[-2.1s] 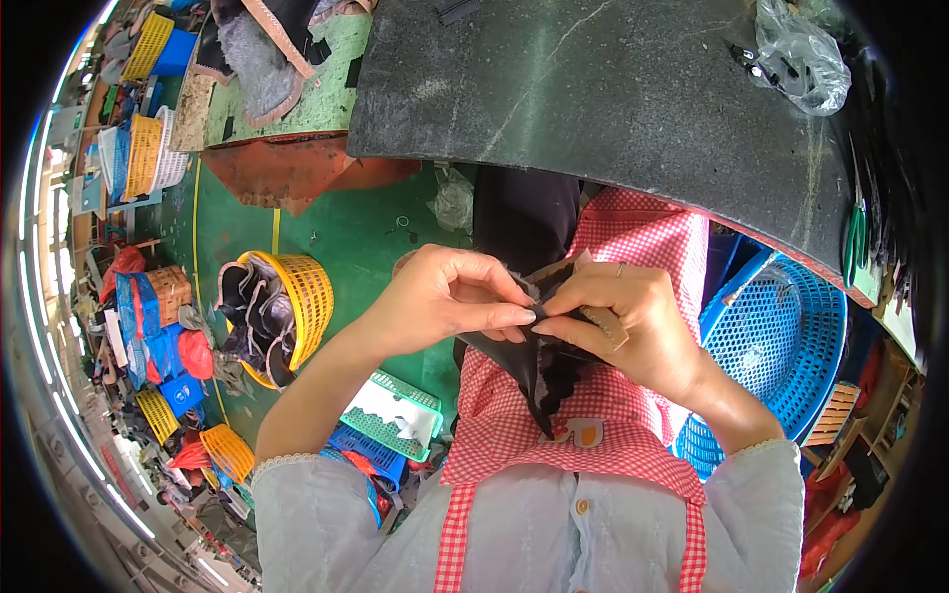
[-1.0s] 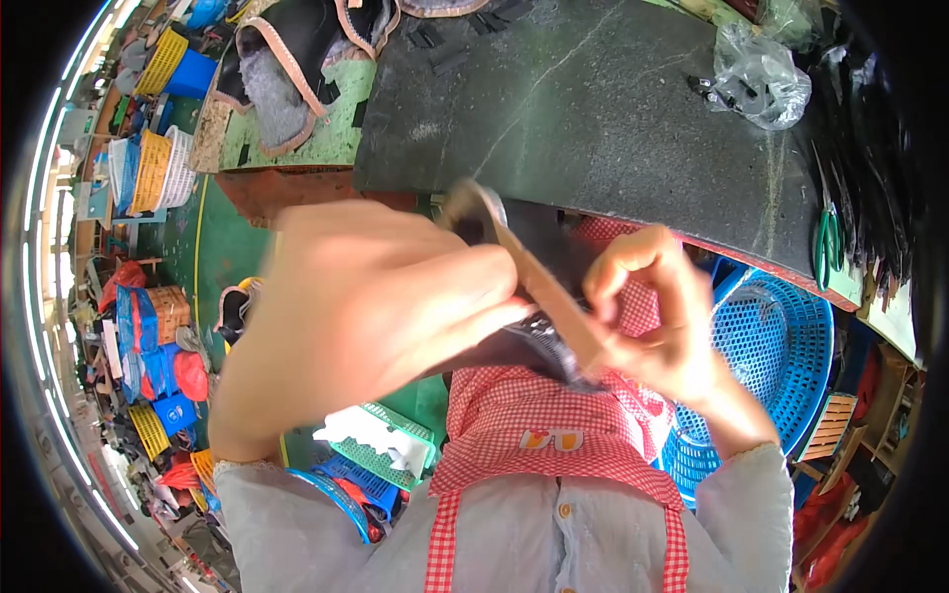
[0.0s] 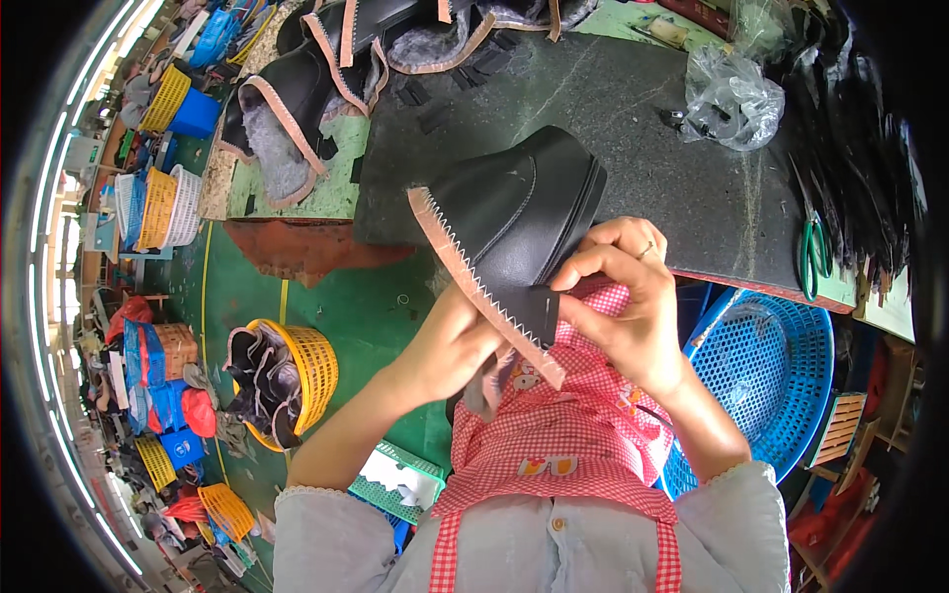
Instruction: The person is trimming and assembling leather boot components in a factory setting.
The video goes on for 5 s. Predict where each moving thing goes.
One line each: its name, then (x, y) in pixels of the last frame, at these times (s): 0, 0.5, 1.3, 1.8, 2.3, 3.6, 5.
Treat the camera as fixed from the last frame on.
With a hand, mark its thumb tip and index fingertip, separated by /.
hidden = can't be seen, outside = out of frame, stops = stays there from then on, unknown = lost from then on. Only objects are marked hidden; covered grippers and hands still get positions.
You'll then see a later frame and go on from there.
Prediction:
black boot upper with tan trim: (512, 237) (512, 255) (517, 312) (498, 285) (548, 365) (542, 373) (467, 145)
green-handled scissors: (811, 240) (811, 240) (811, 240) (811, 240) (814, 255) (595, 328) (805, 227)
left hand: (510, 310)/(531, 292) (512, 363)/(528, 295) (460, 298)/(505, 261) (434, 363)/(425, 272) (515, 333)/(558, 293) (558, 324)/(564, 296) (477, 220)/(479, 157)
right hand: (557, 309)/(565, 283) (610, 179)/(620, 170) (587, 259)/(599, 253) (782, 218)/(784, 190) (819, 276)/(831, 248) (575, 350)/(593, 316) (812, 243)/(824, 235)

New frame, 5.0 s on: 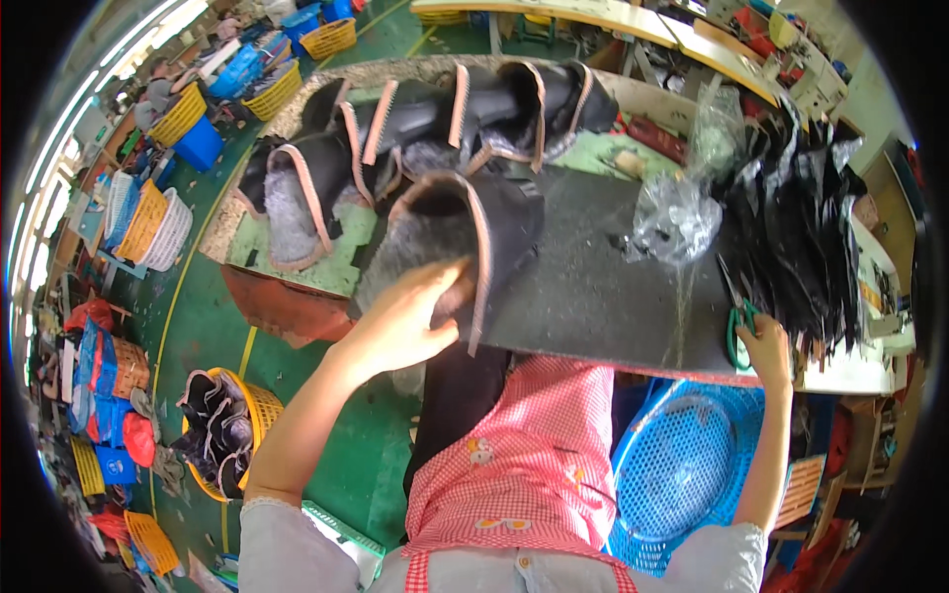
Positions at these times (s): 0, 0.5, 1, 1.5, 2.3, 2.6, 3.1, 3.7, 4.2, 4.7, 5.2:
black boot upper with tan trim: (452, 252) (345, 245) (301, 215) (344, 177) (532, 346) (651, 460) (639, 401) (689, 415) (689, 415) (689, 415) hidden
nested stack of black boot uppers: (437, 126) (437, 126) (437, 134) (458, 138) (746, 377) (725, 502) (710, 447) (709, 436) stops
bundle of flat fur-lined leather pieces: (798, 230) (798, 230) (798, 230) (798, 230) (798, 230) (798, 230) (798, 230) (797, 228) (802, 225) (834, 228) (587, 411)
left hand: (454, 313)/(461, 264) (345, 220)/(364, 216) (300, 150)/(318, 150) (342, 103)/(370, 103) (491, 298)/(522, 321) (718, 469)/(717, 482) (650, 447)/(642, 433) (760, 201)/(746, 217) (786, 197)/(777, 222) (801, 242)/(800, 235) (547, 463)/(569, 418)
right hand: (744, 331)/(757, 323) (666, 218)/(674, 186) (599, 110)/(631, 86) (594, 93)/(588, 77) (860, 425)/(880, 361) (748, 560)/(773, 533) (713, 519)/(740, 516) (830, 245)/(835, 275) (821, 250)/(820, 269) (832, 265)/(854, 245) (637, 456)/(677, 312)

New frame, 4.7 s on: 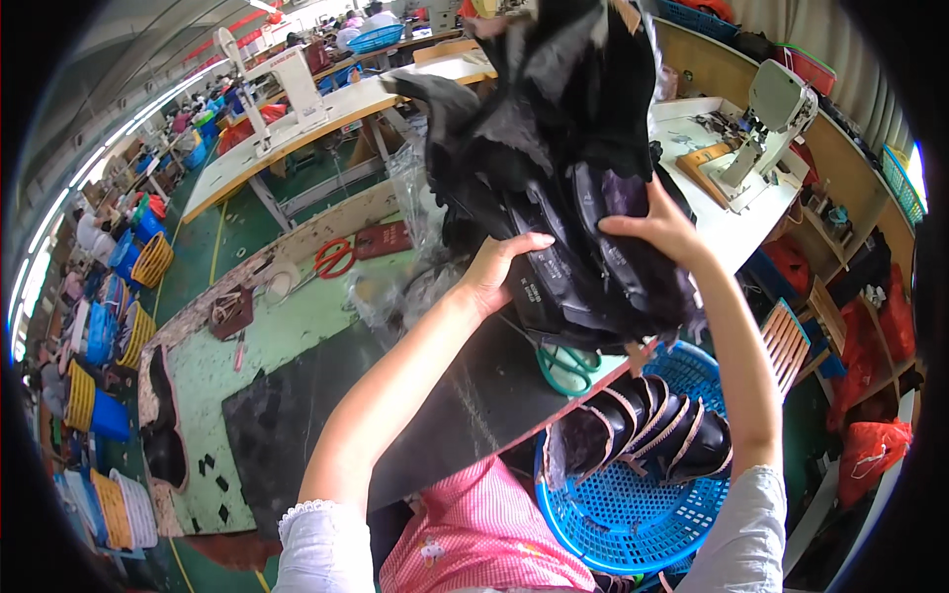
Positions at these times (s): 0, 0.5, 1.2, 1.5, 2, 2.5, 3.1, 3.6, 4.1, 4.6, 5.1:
bundle of flat fur-lined leather pieces: (571, 193) (402, 545) (436, 544) (418, 545) stops
black zippered boot upper with fur lining: hidden (343, 542) (427, 577) outside (391, 562) (401, 566) (403, 574) (399, 578) (399, 584) (435, 571) (409, 580)
small metal zipper slider: hidden hidden (377, 391) (377, 391) (377, 391) (377, 391) (382, 428) (384, 556) (382, 569) (386, 577) hidden
left hand: (544, 242)/(545, 228) (440, 577)/(438, 537) outside outside (353, 564)/(351, 557) (387, 558)/(373, 551) (384, 564)/(383, 558) (384, 568)/(384, 564) (382, 570)/(380, 565) (374, 572)/(373, 571) (383, 584)/(385, 579)
right hand: (598, 226)/(626, 165) (452, 570)/(372, 486) (474, 542)/(432, 518) (424, 586)/(399, 552) (399, 548)/(397, 552) (400, 420)/(400, 406) (398, 420)/(396, 416) (411, 559)/(402, 549) (409, 573)/(401, 557) (547, 548)/(573, 554) (428, 561)/(405, 555)

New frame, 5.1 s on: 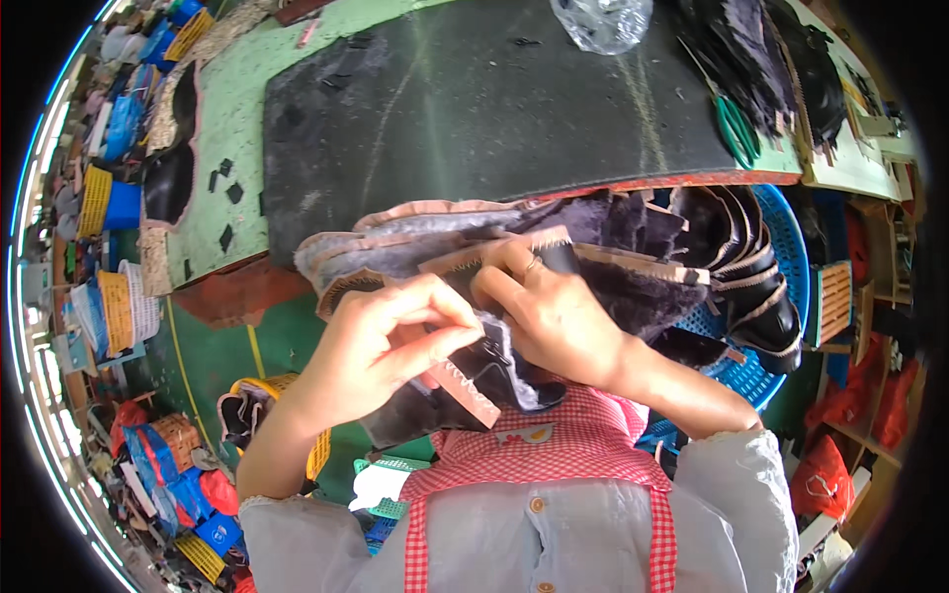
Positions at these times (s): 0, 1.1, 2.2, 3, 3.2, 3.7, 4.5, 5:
black zippered boot upper with fur lining: (497, 334) (503, 320) (508, 312) stops
left hand: (460, 334)/(465, 324) (477, 317)/(486, 305) (487, 335)/(492, 324) (489, 334)/(492, 321) (488, 329)/(493, 318) (481, 323)/(488, 313) (484, 329)/(492, 313) (493, 324)/(497, 323)
right hand: (521, 309)/(500, 289) (544, 306)/(519, 272) (530, 347)/(537, 327) (546, 349)/(552, 337) (538, 346)/(547, 331) (537, 342)/(542, 324) (526, 340)/(532, 321) (520, 353)/(518, 324)

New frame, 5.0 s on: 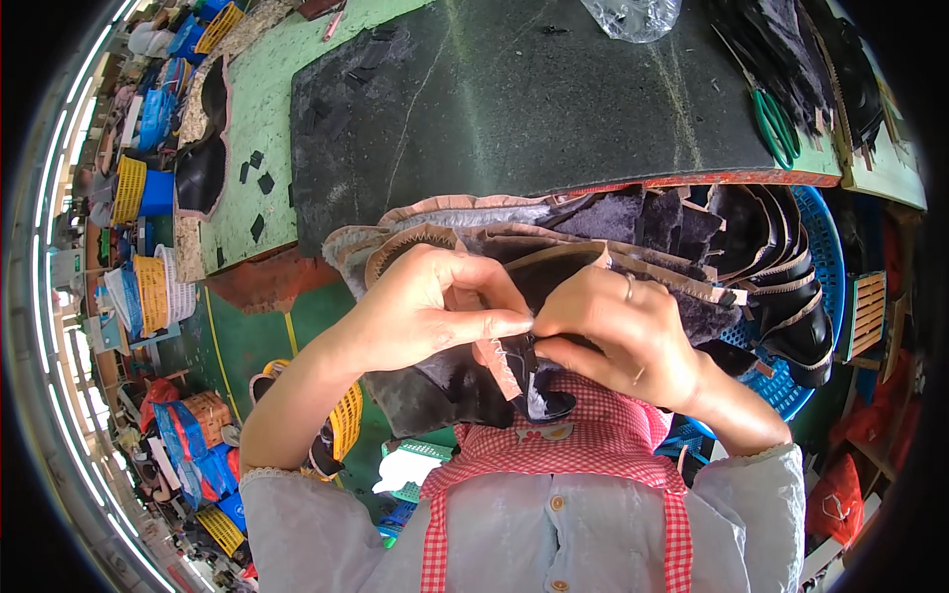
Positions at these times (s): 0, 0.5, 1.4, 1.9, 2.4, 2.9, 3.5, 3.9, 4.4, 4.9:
green-handled scissors: (768, 114) (768, 114) (768, 114) (768, 114) (768, 114) (768, 114) (765, 117) (773, 119) (624, 62) (681, 90)
black zippered boot upper with fur lining: (534, 319) (528, 325) (441, 194) (420, 213) (395, 276) (409, 281) (501, 201) (510, 196) (527, 210) (530, 138)
left hand: (516, 327)/(521, 326) (502, 324)/(483, 295) (423, 266)/(446, 219) (408, 309)/(427, 243) (341, 248)/(380, 190) (355, 244)/(356, 180) (405, 172)/(439, 117) (428, 160)/(457, 109) (470, 168)/(523, 119) (481, 217)/(465, 290)
right hand: (542, 357)/(541, 329) (550, 371)/(541, 362) (472, 255)/(479, 225) (522, 95)/(523, 96) (459, 244)/(499, 204) (496, 228)/(527, 198) (781, 119)/(783, 92) (785, 147)/(791, 128) (562, 112)/(586, 78) (599, 145)/(629, 99)

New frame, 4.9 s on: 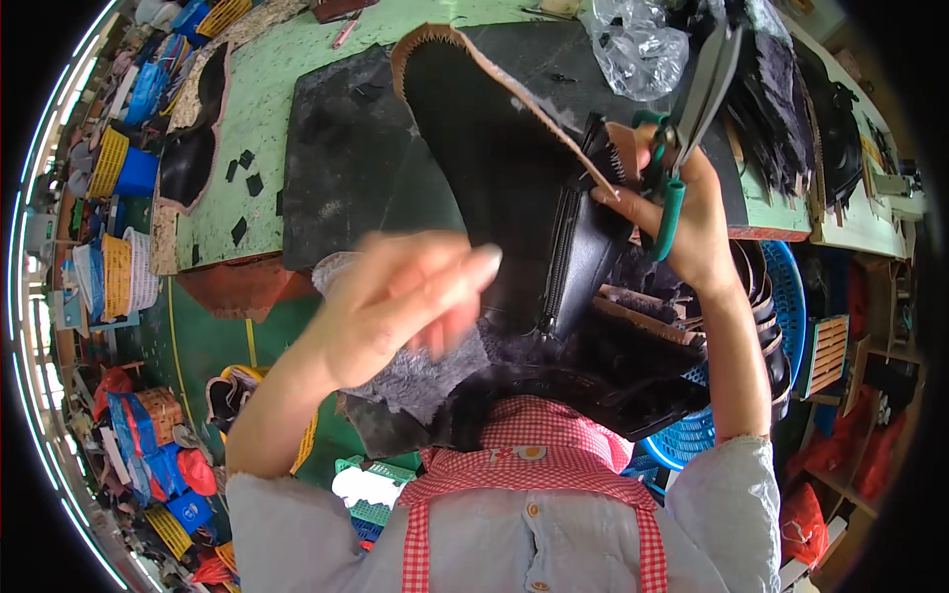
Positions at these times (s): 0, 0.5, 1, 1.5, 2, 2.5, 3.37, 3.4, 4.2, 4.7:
green-handled scissors: (675, 156) (696, 147) (721, 153) (727, 161) stops
black zippered boot upper with fur lining: (526, 185) (538, 179) (488, 169) (504, 166) (491, 166) (489, 168) (489, 164) (488, 161) (520, 317) (533, 310)
left hand: (481, 264)/(457, 331) (516, 279)/(525, 266) (479, 264)/(474, 327) (476, 254)/(491, 307) (485, 262)/(518, 275) (483, 266)/(516, 293) (509, 280)/(546, 275) (518, 284)/(556, 276) (497, 289)/(509, 237) (540, 262)/(525, 259)
right hand: (590, 199)/(625, 159) (615, 193)/(644, 154) (724, 171)/(739, 160) (551, 311)/(538, 264) (535, 272)/(538, 257) (536, 278)/(537, 264) (557, 211)/(568, 196) (561, 188)/(575, 171) (533, 339)/(572, 339) (550, 352)/(562, 329)

